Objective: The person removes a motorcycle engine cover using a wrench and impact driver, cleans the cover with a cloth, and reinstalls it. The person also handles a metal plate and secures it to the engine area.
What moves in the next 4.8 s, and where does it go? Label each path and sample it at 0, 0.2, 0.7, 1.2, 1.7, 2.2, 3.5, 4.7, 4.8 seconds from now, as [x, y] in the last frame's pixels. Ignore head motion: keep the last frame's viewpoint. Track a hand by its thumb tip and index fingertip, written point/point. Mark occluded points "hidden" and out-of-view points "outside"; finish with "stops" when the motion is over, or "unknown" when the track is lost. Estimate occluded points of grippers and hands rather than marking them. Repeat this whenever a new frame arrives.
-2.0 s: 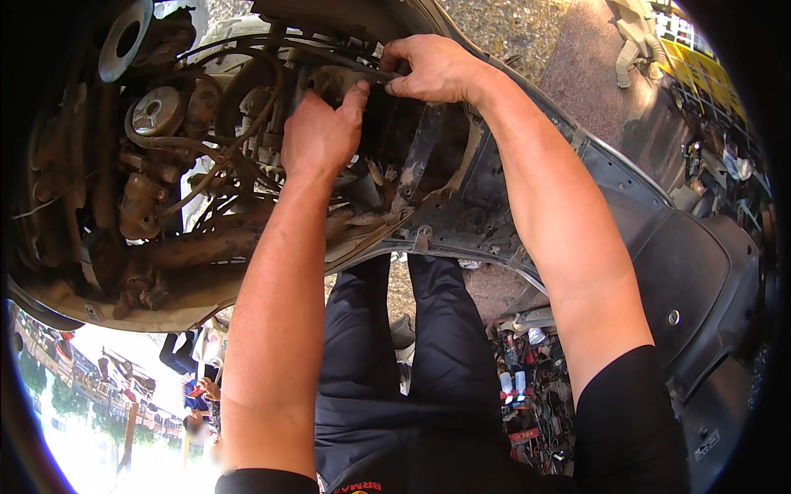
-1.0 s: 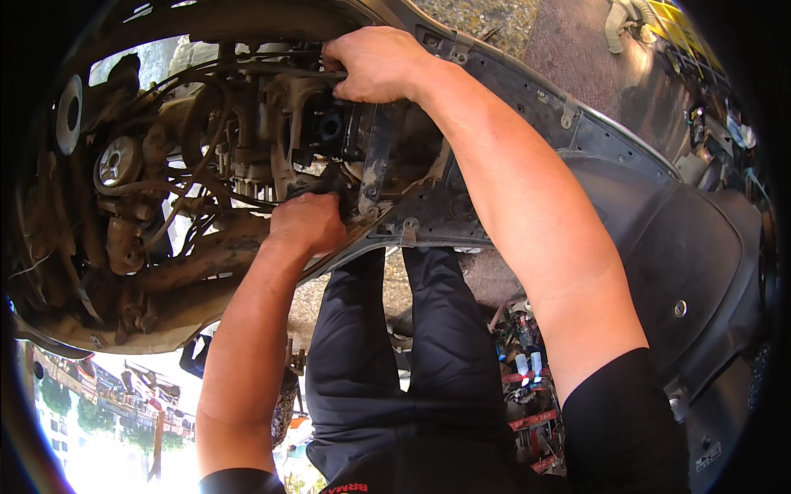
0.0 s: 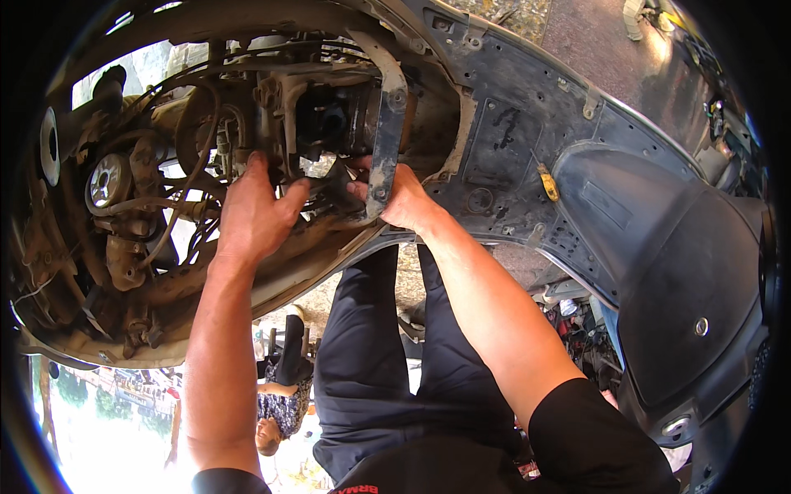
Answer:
left hand: [295, 183]/[269, 169] [300, 177]/[275, 161] [296, 205]/[274, 184] [304, 189]/[273, 179] [294, 183]/[270, 178] [284, 186]/[263, 177] [303, 185]/[276, 172] [330, 178]/[297, 173] [331, 177]/[299, 171]
right hand: [348, 190]/[355, 177] [355, 191]/[352, 168] [353, 190]/[349, 168] [375, 216]/[349, 190] [356, 219]/[340, 191] [348, 215]/[330, 180] [346, 199]/[331, 179] [355, 198]/[349, 186] [356, 197]/[350, 186]

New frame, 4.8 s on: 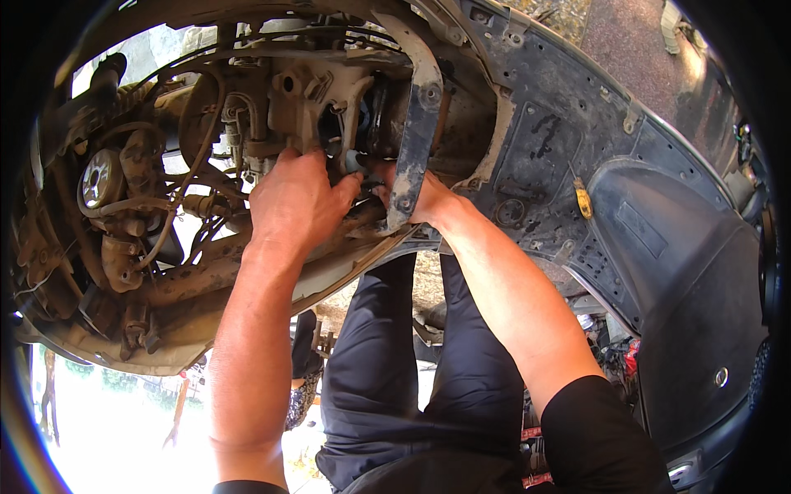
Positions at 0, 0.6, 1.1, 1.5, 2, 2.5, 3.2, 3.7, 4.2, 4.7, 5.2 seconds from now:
left hand: [350, 178]/[316, 169] [344, 167]/[306, 160] [332, 117]/[296, 86] [324, 121]/[289, 97] [290, 84]/[285, 82] [316, 155]/[290, 136] [333, 185]/[308, 166] [321, 165]/[294, 133] [328, 165]/[303, 147] [336, 154]/[296, 131] [343, 153]/[283, 116]
right hand: [377, 199]/[372, 186] [459, 125]/[459, 124] [421, 86]/[412, 80] [418, 87]/[407, 81] [409, 84]/[403, 76] [452, 110]/[456, 111] [395, 190]/[403, 185] [383, 178]/[390, 173] [377, 194]/[379, 188] [378, 193]/[373, 186] [380, 189]/[372, 184]

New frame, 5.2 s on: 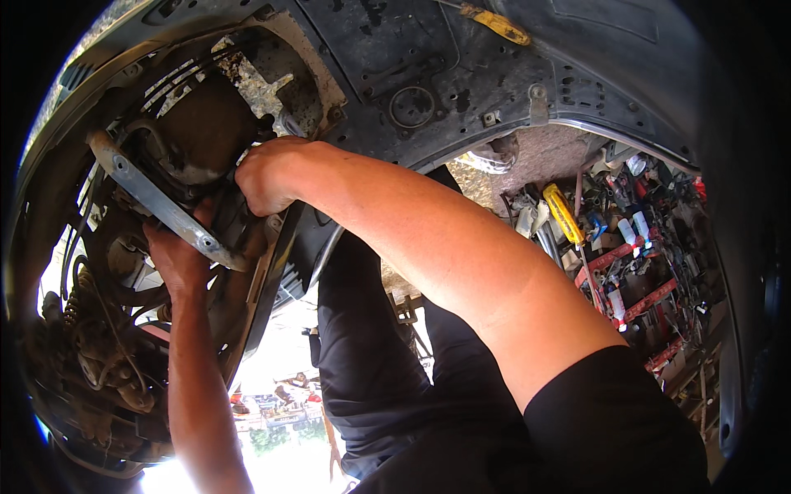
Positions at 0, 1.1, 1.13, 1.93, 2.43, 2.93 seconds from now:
dusty tan plastic engine cover: [136, 204] [184, 195] [184, 194] [180, 197] [136, 227] [136, 227]
left hand: [208, 200]/[160, 211] [167, 183]/[145, 176] [167, 182]/[144, 175] [163, 191]/[135, 186] [146, 305]/[136, 282] [231, 333]/[204, 317]
right hand: [262, 199]/[264, 193] [229, 120]/[191, 97] [229, 121]/[190, 100] [300, 89]/[283, 62] [438, 132]/[429, 113] [508, 69]/[516, 41]

